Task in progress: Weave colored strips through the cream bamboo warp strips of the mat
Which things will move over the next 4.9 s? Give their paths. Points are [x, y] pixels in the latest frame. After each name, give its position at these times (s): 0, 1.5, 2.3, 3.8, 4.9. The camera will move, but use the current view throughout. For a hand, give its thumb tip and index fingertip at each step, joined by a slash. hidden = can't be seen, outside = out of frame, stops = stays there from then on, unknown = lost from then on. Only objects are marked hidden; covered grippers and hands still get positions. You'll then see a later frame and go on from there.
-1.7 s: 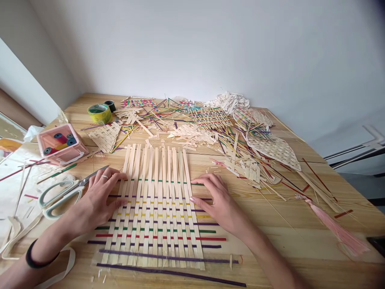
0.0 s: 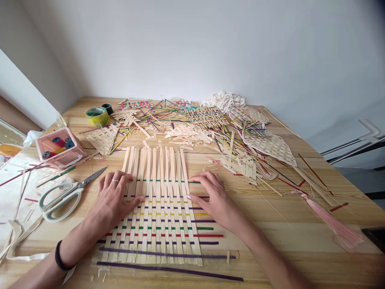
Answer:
left hand: [142, 194]/[133, 181] [116, 179]/[116, 178] [111, 176]/[107, 179] [115, 180]/[111, 178] [111, 176]/[112, 175]
right hand: [193, 193]/[190, 183] [195, 188]/[191, 183] [204, 180]/[202, 178] [203, 176]/[199, 177] [202, 178]/[201, 182]

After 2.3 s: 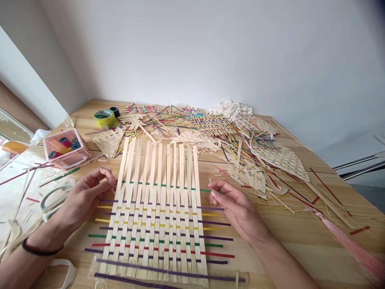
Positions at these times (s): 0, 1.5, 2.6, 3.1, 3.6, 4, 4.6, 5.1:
right hand: [212, 190]/[208, 188] [210, 186]/[205, 186] [209, 187]/[207, 191] [209, 188]/[207, 191] [206, 191]/[201, 190] [197, 201]/[192, 189] [194, 205]/[192, 191] [192, 204]/[187, 189]

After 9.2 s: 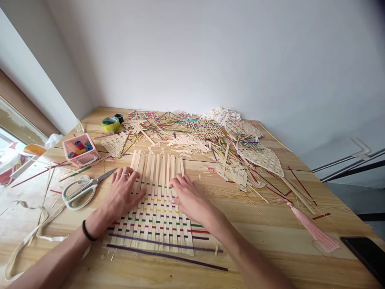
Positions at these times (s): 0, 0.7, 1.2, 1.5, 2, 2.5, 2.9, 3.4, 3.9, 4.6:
left hand: [144, 186]/[140, 179] [143, 192]/[137, 181] [142, 194]/[139, 179] [142, 194]/[139, 178] [138, 184]/[138, 174] [133, 176]/[132, 173] [133, 183]/[136, 174] [130, 187]/[139, 175] [136, 185]/[137, 173] [138, 201]/[141, 181]

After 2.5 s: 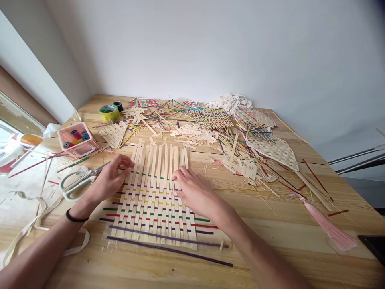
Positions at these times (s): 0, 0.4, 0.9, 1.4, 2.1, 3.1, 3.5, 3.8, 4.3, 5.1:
left hand: [132, 168]/[132, 165] [133, 176]/[136, 166] [129, 180]/[139, 168] [136, 178]/[137, 165] [139, 194]/[141, 173] [138, 194]/[138, 176] stops
right hand: [178, 193]/[174, 184] [179, 192]/[174, 184] [178, 192]/[174, 184] [178, 193]/[173, 184] [178, 192]/[174, 184] [178, 192]/[173, 184] [169, 187]/[168, 182] [153, 191]/[150, 178] stops

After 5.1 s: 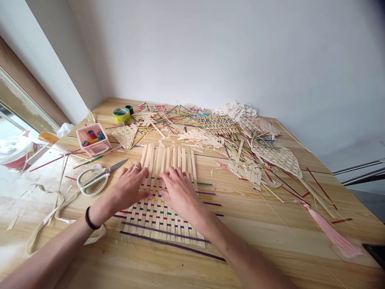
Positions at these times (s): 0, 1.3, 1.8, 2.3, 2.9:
left hand: [148, 191]/[147, 177] [141, 186]/[144, 178] [143, 186]/[148, 177] [143, 177]/[142, 171] [140, 173]/[135, 169]
right hand: [163, 189]/[160, 179] [199, 192]/[197, 185] [199, 190]/[196, 184] [209, 186]/[204, 182] [211, 183]/[208, 184]

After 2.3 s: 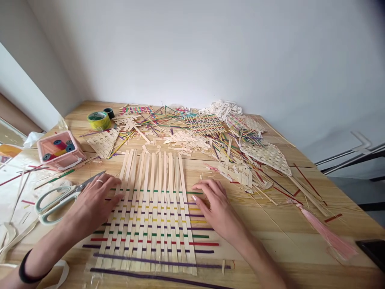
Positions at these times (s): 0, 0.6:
left hand: [122, 192]/[121, 185] [117, 189]/[112, 183]

